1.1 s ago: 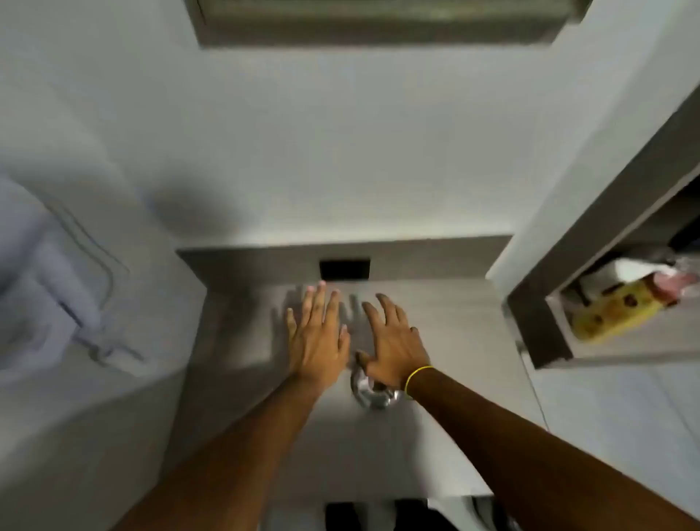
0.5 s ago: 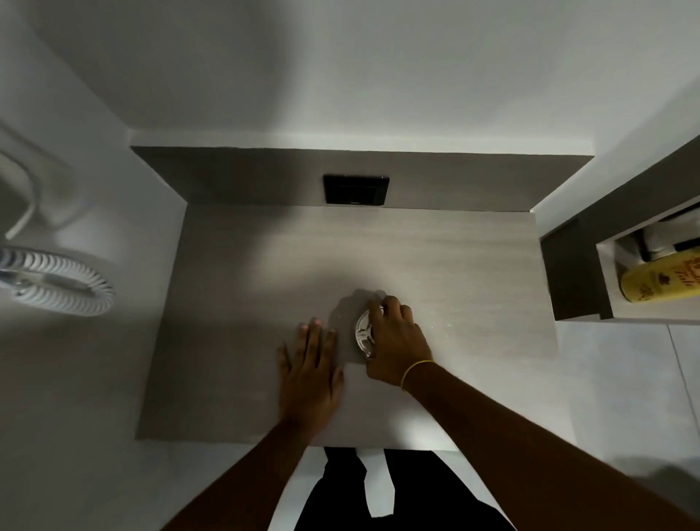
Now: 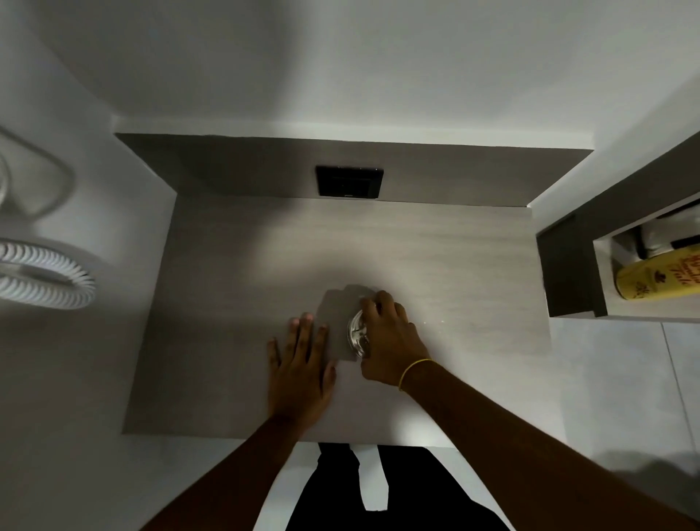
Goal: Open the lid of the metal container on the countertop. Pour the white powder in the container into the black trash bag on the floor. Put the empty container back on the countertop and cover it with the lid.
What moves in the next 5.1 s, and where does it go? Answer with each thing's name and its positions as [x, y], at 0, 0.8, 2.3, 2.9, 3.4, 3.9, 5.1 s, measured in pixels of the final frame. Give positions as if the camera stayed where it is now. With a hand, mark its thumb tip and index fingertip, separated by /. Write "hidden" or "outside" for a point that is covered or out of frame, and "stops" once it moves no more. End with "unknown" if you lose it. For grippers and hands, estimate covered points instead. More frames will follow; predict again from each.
round metal lid: [366, 333] [438, 330] [455, 334] stops
round metal container: hidden [375, 332] [583, 463] [531, 438] [529, 433] [537, 443] [390, 323]
left hand: [331, 363]/[319, 326] [328, 361]/[318, 327] [552, 483]/[562, 470] [495, 478]/[507, 468] [483, 488]/[501, 476] [492, 482]/[511, 467] [357, 333]/[350, 295]
right hand: [365, 368]/[363, 306] [417, 350]/[433, 300] [581, 479]/[614, 454] [541, 457]/[535, 427] [538, 447]/[527, 419] [538, 449]/[551, 436] [422, 319]/[415, 308]

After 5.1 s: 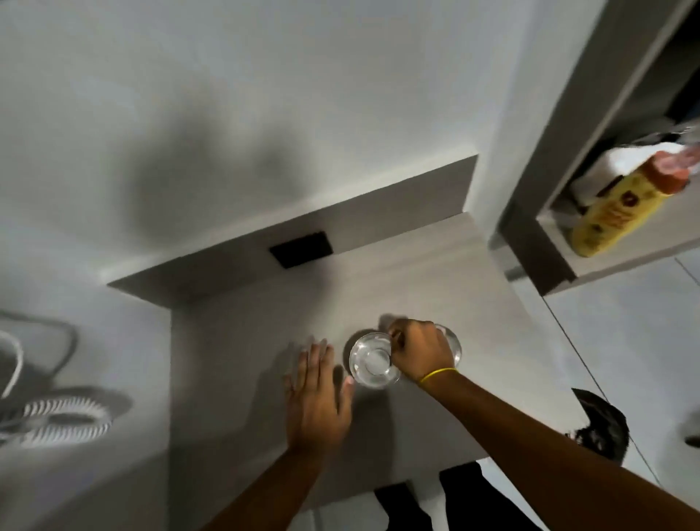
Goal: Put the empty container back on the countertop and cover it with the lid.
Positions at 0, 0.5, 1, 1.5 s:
round metal lid: [446, 346] [446, 346] [424, 357] [361, 382]
round metal container: [374, 359] [368, 382] [369, 382] hidden
left hand: [345, 379]/[329, 347] [346, 426]/[323, 392] stops
right hand: [395, 345]/[387, 338] [384, 361]/[386, 359] [414, 389]/[405, 337] [356, 416]/[349, 361]

